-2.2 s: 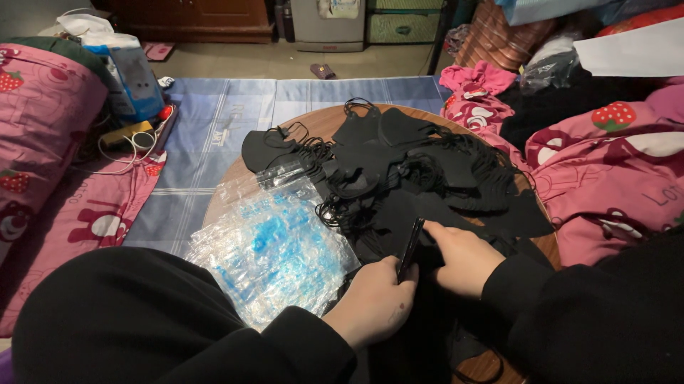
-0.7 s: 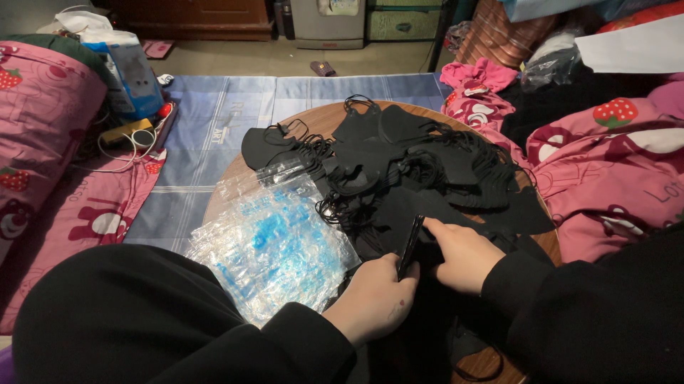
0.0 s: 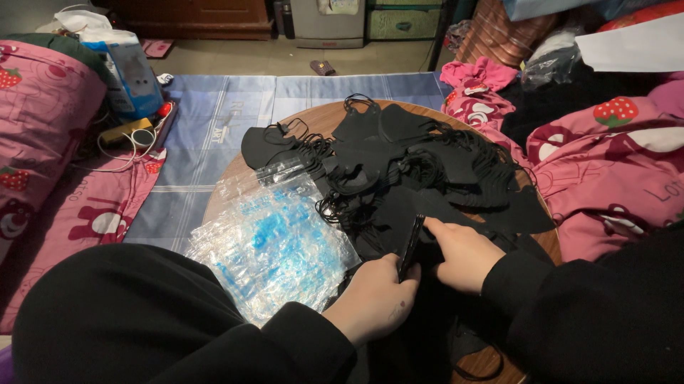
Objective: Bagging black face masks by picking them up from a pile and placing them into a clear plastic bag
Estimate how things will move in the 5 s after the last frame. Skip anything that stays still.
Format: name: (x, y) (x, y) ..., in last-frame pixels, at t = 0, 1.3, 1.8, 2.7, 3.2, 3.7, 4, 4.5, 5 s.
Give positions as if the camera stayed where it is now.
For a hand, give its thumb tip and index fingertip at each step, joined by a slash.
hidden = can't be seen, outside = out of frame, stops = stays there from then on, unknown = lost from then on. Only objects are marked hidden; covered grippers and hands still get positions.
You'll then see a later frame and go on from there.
left hand: (413, 273)/(404, 289) (415, 279)/(404, 293) (415, 280)/(402, 294) (414, 281)/(400, 290) (415, 281)/(401, 291) (415, 283)/(401, 292) (416, 282)/(401, 292) (414, 288)/(398, 299) (414, 291)/(400, 300)

